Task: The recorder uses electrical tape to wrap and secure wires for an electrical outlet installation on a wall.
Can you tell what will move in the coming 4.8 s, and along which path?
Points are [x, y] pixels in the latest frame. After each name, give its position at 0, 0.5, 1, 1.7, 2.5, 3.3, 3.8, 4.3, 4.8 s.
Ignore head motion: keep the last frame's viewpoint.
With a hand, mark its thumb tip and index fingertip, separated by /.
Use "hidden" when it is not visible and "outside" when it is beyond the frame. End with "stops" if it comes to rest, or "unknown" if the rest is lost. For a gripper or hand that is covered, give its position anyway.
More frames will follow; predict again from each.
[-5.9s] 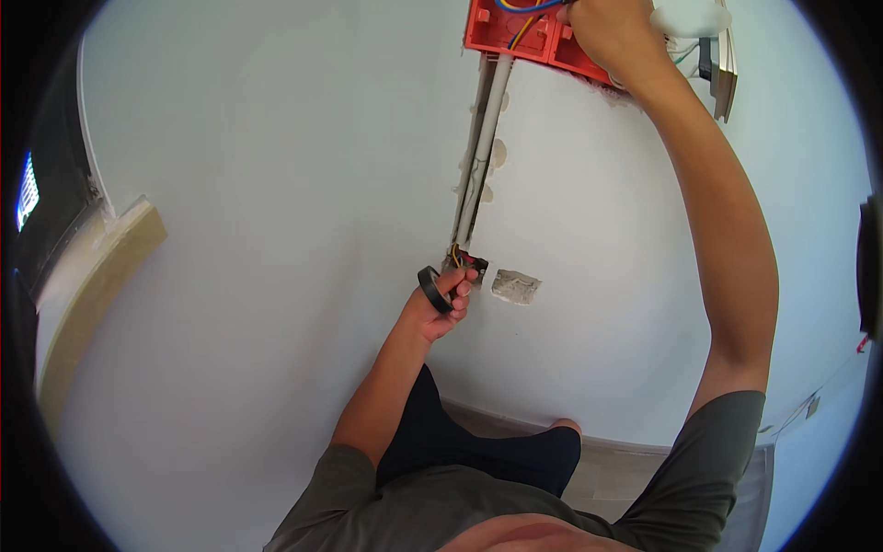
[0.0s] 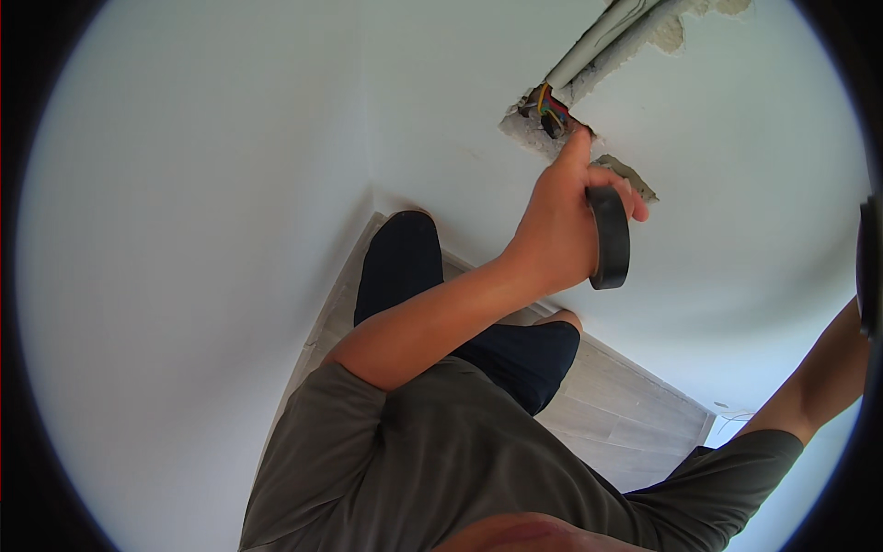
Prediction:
black electrical tape roll: [607, 237] [512, 220] [535, 184] [542, 54] hidden hidden hidden hidden hidden
left hand: [630, 195]/[610, 173] [549, 177]/[510, 110] [581, 164]/[576, 138] outside unknown

